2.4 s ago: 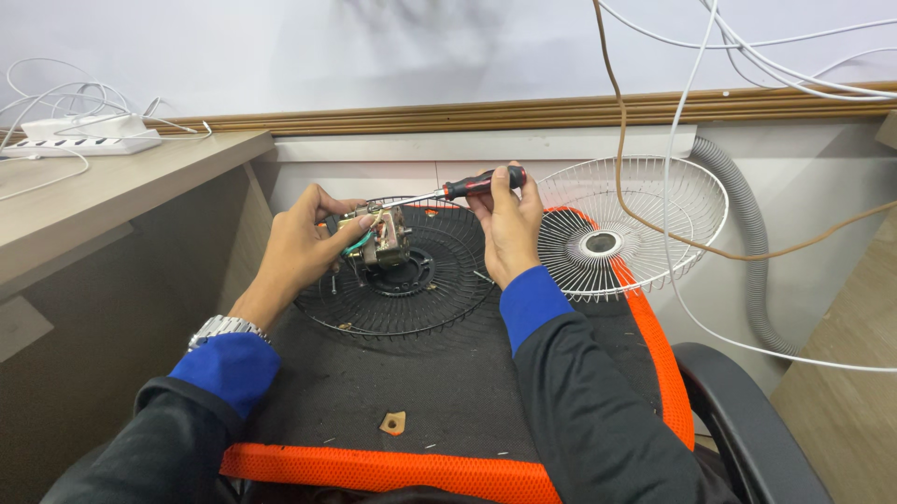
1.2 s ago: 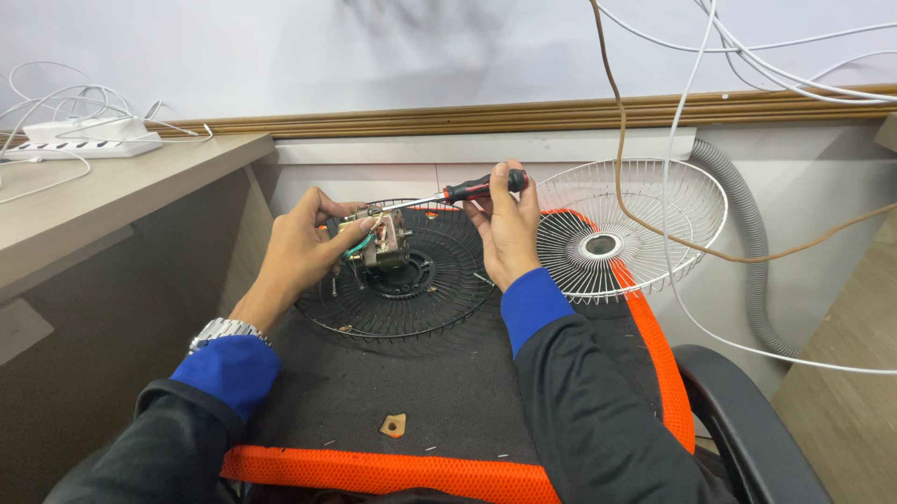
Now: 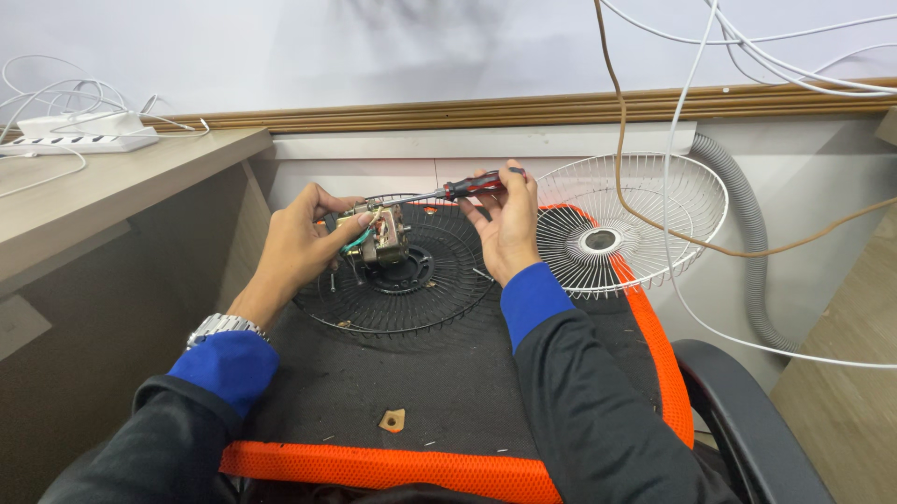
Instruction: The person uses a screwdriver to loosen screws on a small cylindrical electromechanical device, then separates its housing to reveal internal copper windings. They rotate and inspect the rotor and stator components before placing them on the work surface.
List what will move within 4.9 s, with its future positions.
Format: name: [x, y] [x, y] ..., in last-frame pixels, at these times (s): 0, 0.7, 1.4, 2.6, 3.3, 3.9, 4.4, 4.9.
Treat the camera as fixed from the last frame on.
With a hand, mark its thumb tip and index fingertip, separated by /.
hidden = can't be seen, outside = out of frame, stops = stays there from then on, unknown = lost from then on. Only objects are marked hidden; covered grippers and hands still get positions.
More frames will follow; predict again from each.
left hand: [364, 217]/[337, 220] [364, 216]/[333, 221] [365, 215]/[336, 221] [366, 216]/[335, 216] [365, 217]/[336, 220] [367, 220]/[348, 206] stops

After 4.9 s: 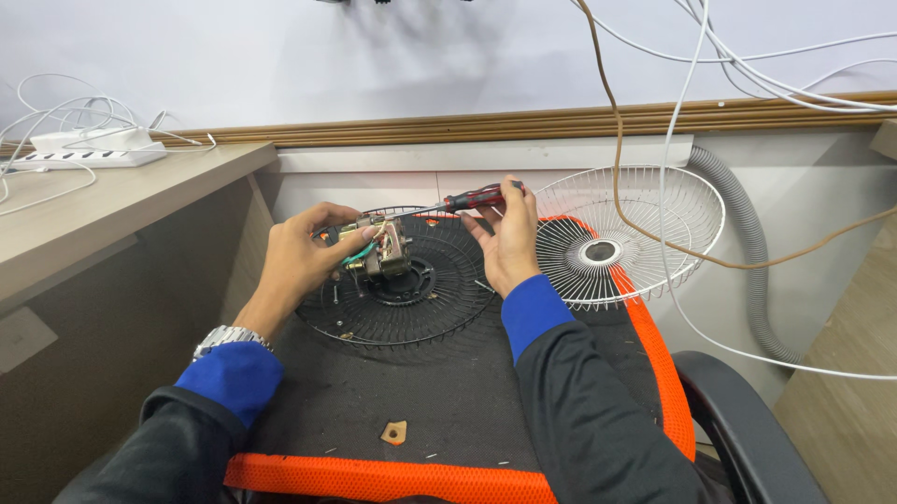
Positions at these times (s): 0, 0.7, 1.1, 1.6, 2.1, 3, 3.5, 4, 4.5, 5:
right hand: [507, 187]/[503, 184] [506, 187]/[511, 174] [511, 189]/[508, 174] [547, 191]/[502, 189] [535, 179]/[498, 169] [539, 189]/[495, 184] [541, 192]/[497, 188] [496, 168]/[489, 179] [491, 179]/[499, 165] [495, 178]/[499, 166]

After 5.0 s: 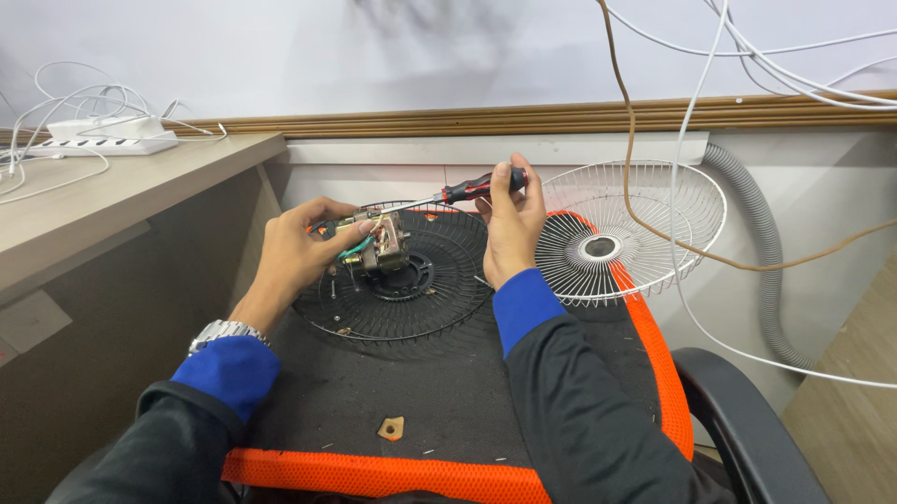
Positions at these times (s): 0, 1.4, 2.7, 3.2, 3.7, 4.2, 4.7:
left hand: [366, 224]/[351, 213] [365, 220]/[347, 220] [362, 221]/[337, 228] stops

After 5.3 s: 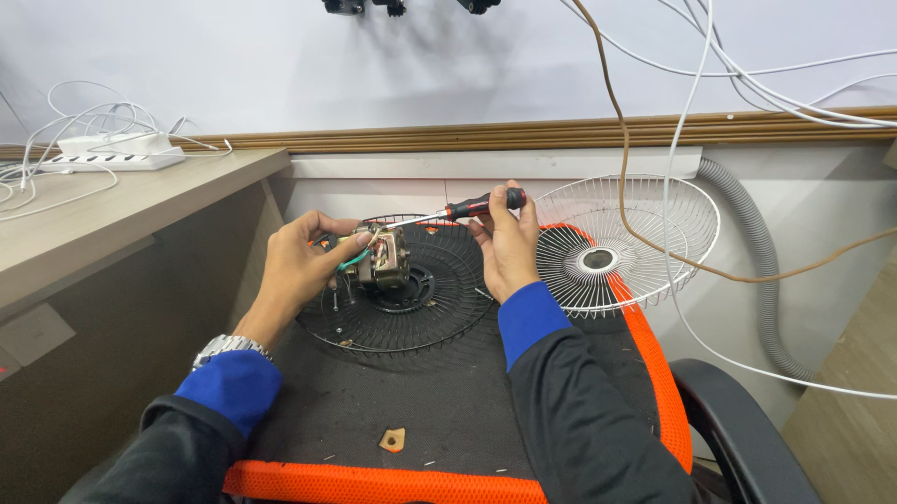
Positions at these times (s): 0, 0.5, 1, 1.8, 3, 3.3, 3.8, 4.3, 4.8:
left hand: [366, 237]/[350, 238] [364, 237]/[348, 238] [363, 239]/[344, 231] [387, 285]/[374, 223] [392, 286]/[355, 223] [395, 287]/[361, 228] stops
right hand: [499, 192]/[503, 186] [499, 191]/[505, 178] [499, 193]/[508, 174] [494, 193]/[505, 178] [492, 189]/[512, 171] [494, 186]/[519, 166] [504, 194]/[516, 181] [507, 204]/[512, 192] [507, 200]/[514, 188]

